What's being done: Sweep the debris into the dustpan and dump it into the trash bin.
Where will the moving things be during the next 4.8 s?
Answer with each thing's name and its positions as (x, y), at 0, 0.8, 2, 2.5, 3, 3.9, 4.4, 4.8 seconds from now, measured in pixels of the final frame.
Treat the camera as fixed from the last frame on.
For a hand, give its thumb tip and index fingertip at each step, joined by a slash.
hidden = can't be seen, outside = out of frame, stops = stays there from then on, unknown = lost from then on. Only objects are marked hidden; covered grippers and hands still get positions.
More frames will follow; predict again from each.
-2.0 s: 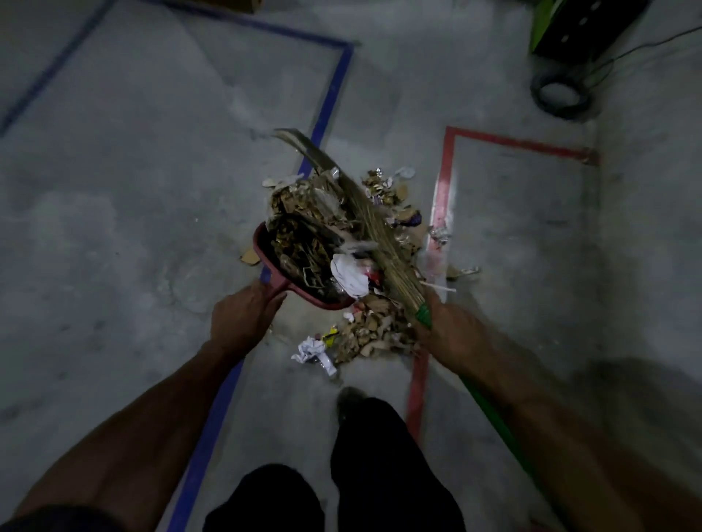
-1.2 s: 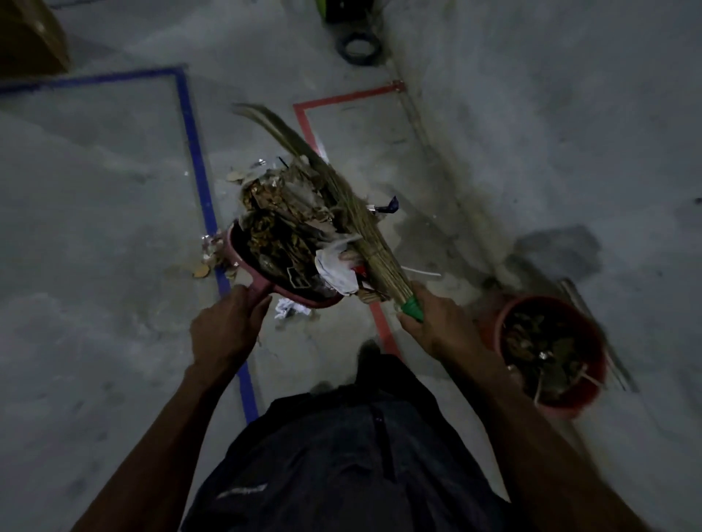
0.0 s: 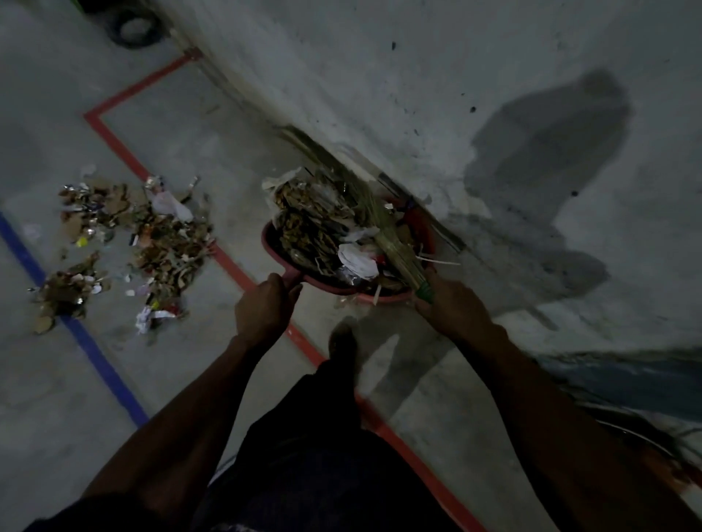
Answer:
red plastic dustpan: (309, 248) (360, 241) (361, 256) (358, 264) (355, 274) (358, 247) (365, 280) (333, 401)
grass broom with green handle: (420, 287) (440, 263) (427, 280) (441, 286) (466, 293) (422, 276) (444, 285) (478, 352)
bunch of dark scraps and paper: (321, 228) (362, 236) (371, 240) (380, 247) stops
left hand: (297, 287)/(274, 293) (356, 264)/(343, 266) (372, 262)/(371, 261) unknown
right hand: (410, 299)/(423, 267) (439, 272)/(443, 251) (430, 285)/(432, 277) (440, 291)/(443, 281) (462, 301)/(467, 285) (434, 301)/(433, 282) (443, 295)/(444, 281) (469, 366)/(466, 359)

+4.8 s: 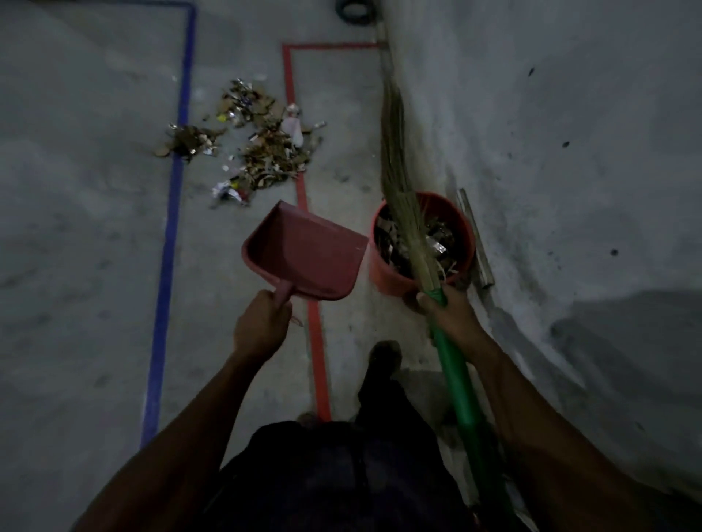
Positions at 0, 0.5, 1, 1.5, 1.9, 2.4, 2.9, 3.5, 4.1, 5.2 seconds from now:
red plastic dustpan: (304, 252) (107, 226) (93, 72) (201, 5) (254, 19) (286, 110) (284, 132) (280, 128) (244, 122) (196, 138)
grass broom with green handle: (434, 291) (326, 252) (292, 136) (304, 89) (309, 70) (324, 169) (309, 197) (342, 191) (299, 160) (277, 193)
left hand: (287, 302)/(277, 305) (138, 307)/(132, 316) (124, 150)/(119, 155) (195, 64)/(186, 62) (228, 57)/(226, 54) (267, 134)/(263, 136) (266, 151)/(261, 155) (267, 148)/(262, 153) (235, 145)/(232, 145) (190, 166)/(188, 166)
right hand: (420, 295)/(422, 294) (312, 259)/(316, 259) (281, 140)/(286, 143) (291, 89)/(298, 98) (297, 71)/(305, 77) (314, 164)/(319, 174) (302, 192)/(307, 199) (335, 184)/(344, 192) (290, 160)/(293, 164) (267, 193)/(273, 198)

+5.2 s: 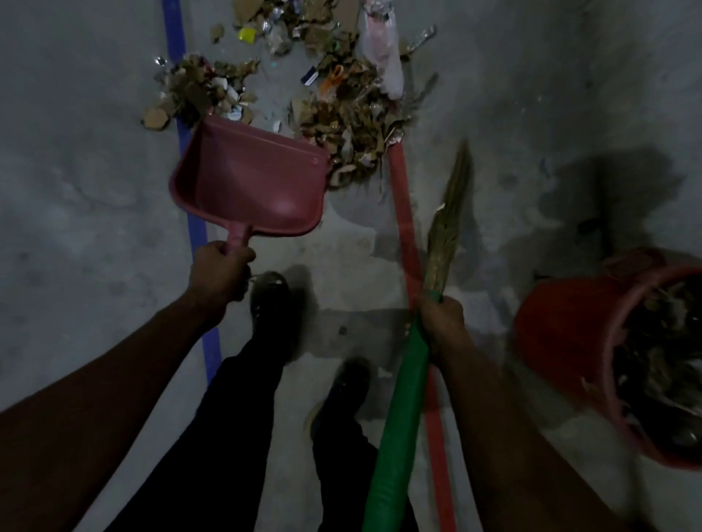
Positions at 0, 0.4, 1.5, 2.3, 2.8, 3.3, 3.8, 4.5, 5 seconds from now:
red plastic dustpan: (252, 181) (190, 215) (143, 194) (141, 230) (222, 233) (237, 203) (252, 177) (275, 185) (291, 156)
grass broom with green handle: (431, 296) (318, 322) (298, 253) (320, 262) (374, 176) (393, 172) (394, 156) (391, 143) (421, 128)
pile of cardboard and paper scraps: (349, 121) (349, 121) (349, 121) (349, 121) (354, 99) (361, 92) (358, 106) stops
left hand: (249, 254)/(247, 260) (186, 281)/(184, 288) (143, 261)/(138, 266) (164, 276)/(164, 294) (242, 285)/(242, 291) (253, 261)/(250, 263) (258, 240)/(255, 239) (255, 225)/(252, 227) (261, 179)/(252, 182)
right hand: (412, 301)/(417, 299) (301, 322)/(309, 324) (280, 256)/(288, 253) (313, 279)/(317, 269) (364, 187)/(369, 179) (384, 184)/(390, 174) (385, 169)/(380, 153) (383, 152)/(386, 141) (411, 138)/(424, 130)

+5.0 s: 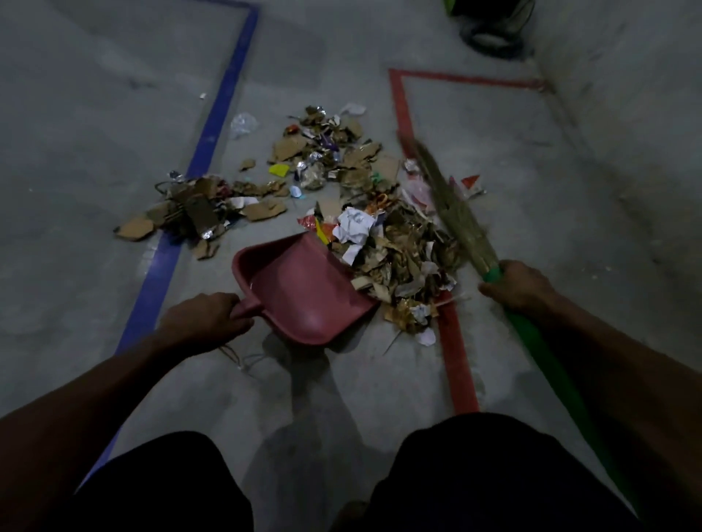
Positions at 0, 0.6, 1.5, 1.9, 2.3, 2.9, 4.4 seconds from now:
red plastic dustpan: (304, 289) (310, 285) (320, 294) (303, 285) (282, 278) (257, 269) (244, 246)
grass broom with green handle: (493, 274) (496, 287) (485, 325) (456, 310) (463, 293) (408, 281) (409, 286)
pile of cardboard and paper scraps: (395, 250) (381, 253) (353, 258) (332, 249) (310, 240) (289, 238) (266, 236)
left hand: (250, 316)/(235, 318) (269, 305)/(258, 300) (285, 305)/(275, 303) (280, 305)/(266, 302) (262, 300)/(242, 301) (243, 293)/(229, 298) (208, 310)/(198, 305)
right hand: (480, 286)/(495, 278) (484, 298)/(492, 289) (467, 333)/(476, 318) (449, 324)/(455, 310) (454, 302)/(464, 282) (407, 289)/(410, 272) (400, 294)/(404, 267)

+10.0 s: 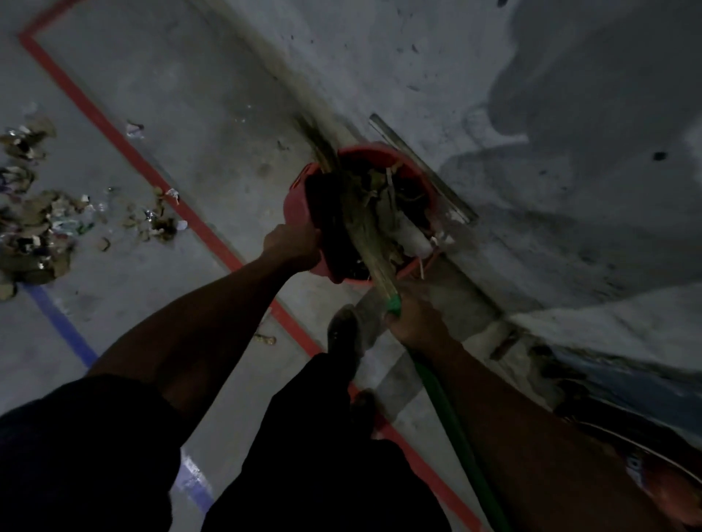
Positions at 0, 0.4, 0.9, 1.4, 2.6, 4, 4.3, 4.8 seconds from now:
red plastic dustpan: (315, 225) (327, 210) (313, 222) (268, 398) outside outside (34, 267) (49, 273)
grass broom with green handle: (393, 299) (400, 277) (412, 288) (470, 406) outside (39, 383) (137, 384) (114, 336)
left hand: (307, 246)/(316, 237) (320, 226)/(325, 221) (292, 250)/(304, 237) (270, 458)/(268, 469) outside outside (0, 322)/outside (31, 319)/(24, 317)
right hand: (386, 312)/(396, 289) (395, 282)/(404, 273) (398, 296)/(406, 282) (458, 427)/(453, 395) outside (12, 395)/(39, 386) (115, 385)/(136, 383) (97, 334)/(120, 332)

